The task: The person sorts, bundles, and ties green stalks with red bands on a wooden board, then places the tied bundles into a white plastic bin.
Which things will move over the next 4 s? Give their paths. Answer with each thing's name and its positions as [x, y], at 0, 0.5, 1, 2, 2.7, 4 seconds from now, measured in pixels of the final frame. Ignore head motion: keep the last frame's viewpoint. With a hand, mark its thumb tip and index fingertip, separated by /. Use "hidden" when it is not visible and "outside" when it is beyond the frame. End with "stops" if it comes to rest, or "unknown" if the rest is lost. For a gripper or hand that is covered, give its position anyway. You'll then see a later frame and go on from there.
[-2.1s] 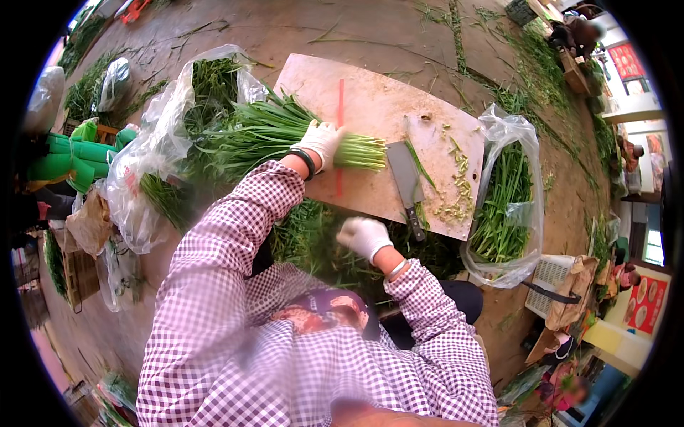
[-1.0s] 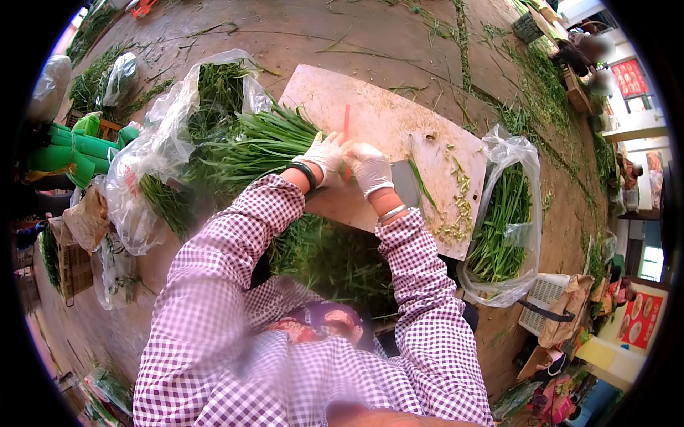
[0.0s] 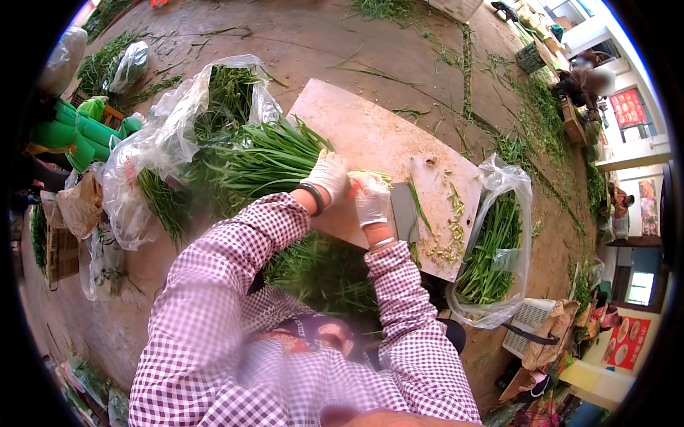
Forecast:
bunch of green stalks: [291, 158] [290, 160] [296, 149] [291, 158] [289, 142] [273, 137]
left hand: [345, 184]/[344, 166] [348, 194]/[347, 178] [358, 156]/[355, 155] [346, 167]/[343, 166] [352, 151]/[351, 150] [358, 168]/[358, 164]
right hand: [353, 181]/[352, 176] [349, 183]/[348, 177] [357, 169]/[358, 168] [347, 184]/[347, 181] [350, 168]/[350, 169] [319, 176]/[319, 173]

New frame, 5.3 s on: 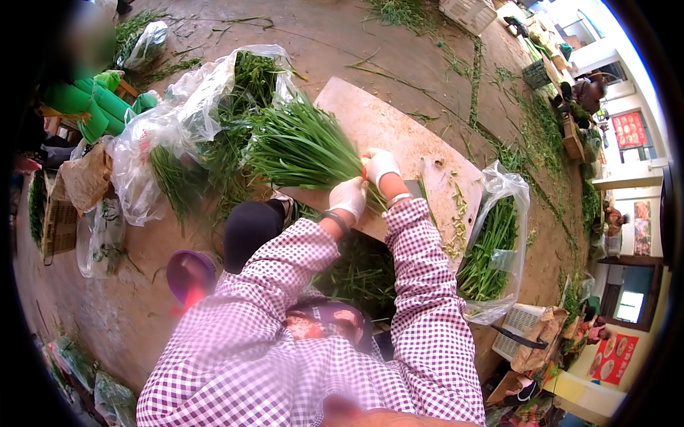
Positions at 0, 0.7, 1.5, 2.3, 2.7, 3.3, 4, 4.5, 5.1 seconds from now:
red tie band: [363, 172] [363, 178] [362, 185] [348, 182] stops
left hand: [365, 182]/[361, 185] [360, 170]/[356, 172] [361, 210]/[368, 196] [333, 208]/[335, 198] [330, 204]/[330, 195] [332, 203]/[333, 195] [326, 199]/[323, 186] stops
right hand: [362, 161]/[365, 161] [360, 191]/[366, 188] [360, 165]/[355, 160] [384, 210]/[386, 208] [329, 185]/[326, 181] [331, 177]/[333, 176] [340, 197]/[340, 195] [340, 187]/[338, 184] [334, 184]/[331, 181]

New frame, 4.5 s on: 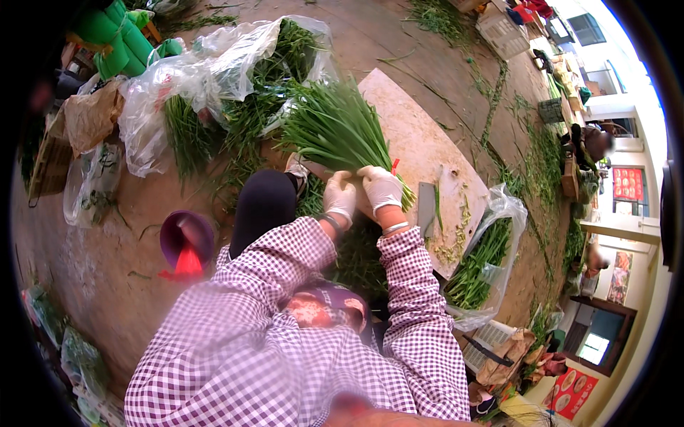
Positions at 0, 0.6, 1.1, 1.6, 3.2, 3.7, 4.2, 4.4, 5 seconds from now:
bunch of green stalks: [346, 135] [346, 135] [346, 135] [346, 135] [348, 127] [346, 125] [357, 138] [361, 139] [342, 143]
left hand: [351, 186]/[350, 176] [350, 182]/[347, 173] [353, 181]/[351, 175] [350, 182]/[349, 172] [349, 160]/[357, 140] [349, 158]/[357, 141] [341, 154]/[322, 127] [376, 193]/[392, 159] [382, 184]/[388, 174]
right hand: [364, 176]/[362, 172] [359, 171]/[356, 168] [354, 167]/[357, 167] [378, 172]/[380, 171] [370, 161]/[367, 156] [365, 158]/[364, 159] [394, 241]/[398, 235] [417, 236]/[431, 229] [414, 236]/[424, 229]

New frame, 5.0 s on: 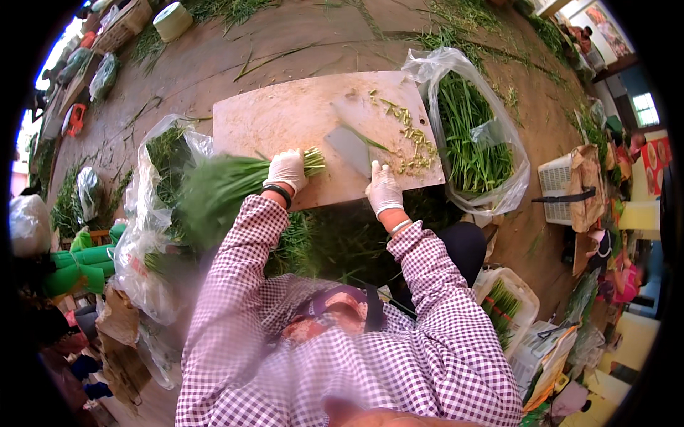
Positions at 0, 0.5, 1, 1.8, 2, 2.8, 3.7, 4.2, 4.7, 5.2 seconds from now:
bunch of green stalks: [244, 179] [243, 182] [241, 186] [239, 187] [237, 186] [236, 187] [256, 204] [255, 215] [253, 220] [257, 220]
red tie band: hidden hidden hidden hidden hidden [289, 177] [306, 213] [314, 242] [317, 257] [321, 264]
cleaver with black handle: [352, 152] [337, 170] [330, 171] [323, 160] [316, 152] [341, 152] stops
left hand: [302, 170]/[298, 159] [310, 173]/[297, 156] [313, 174]/[301, 156] [305, 174]/[298, 157] [302, 171]/[296, 155] [287, 189]/[279, 164] [298, 214]/[300, 189] [298, 228]/[308, 207] [297, 234]/[310, 215] [301, 238]/[314, 219]
right hand: [374, 179]/[377, 164] [349, 203]/[355, 195] [341, 209]/[346, 202] [332, 190]/[332, 188] [320, 184]/[323, 179] [348, 179]/[355, 168] [329, 193]/[331, 191] [343, 215]/[346, 211] [346, 234]/[346, 228] [374, 220]/[375, 220]

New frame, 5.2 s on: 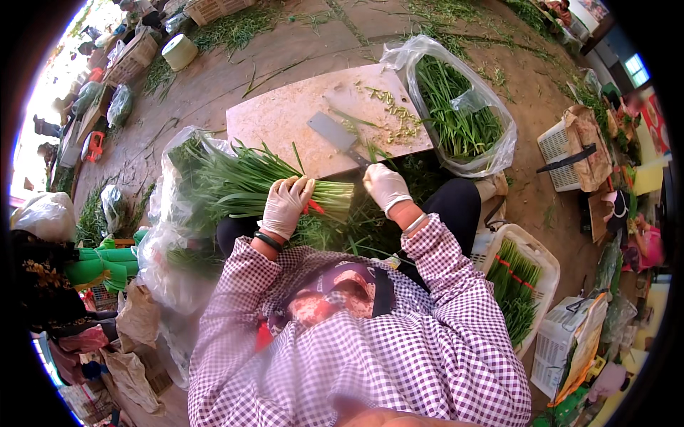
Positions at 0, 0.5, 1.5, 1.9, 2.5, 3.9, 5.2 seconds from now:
left hand: [300, 199]/[309, 180] [305, 202]/[315, 183] [312, 212]/[317, 184] [312, 212]/[316, 184] [307, 203]/[314, 178] [305, 199]/[313, 179] [301, 197]/[310, 178]
right hand: [364, 179]/[365, 180] [353, 190]/[356, 189] [344, 191]/[344, 189] [344, 179]/[343, 181] [347, 192]/[345, 183] [344, 182]/[346, 181] [347, 200]/[342, 187]

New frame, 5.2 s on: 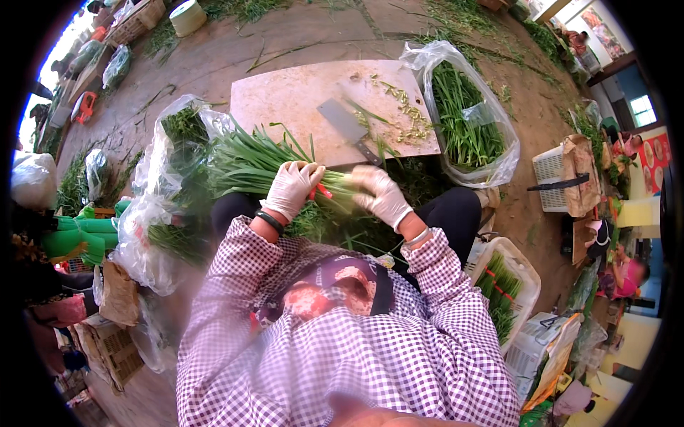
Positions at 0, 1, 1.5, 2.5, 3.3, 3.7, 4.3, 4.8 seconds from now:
bunch of green stalks: [267, 171] [339, 164] [350, 171] stops
red tie band: [320, 190] [344, 212] [361, 228] [352, 239] stops
left hand: [308, 184]/[321, 166] [330, 184]/[328, 174] [336, 174]/[347, 173] [342, 180]/[349, 177] [342, 180]/[347, 176] [341, 179]/[349, 178] [334, 175]/[350, 184] [333, 176]/[348, 184]
right hand: [357, 195]/[354, 180] [350, 193]/[344, 178] [364, 181]/[368, 170] [380, 160]/[390, 147] [372, 149]/[371, 138] [373, 143]/[375, 137] [369, 170]/[362, 162] [378, 166]/[374, 160]

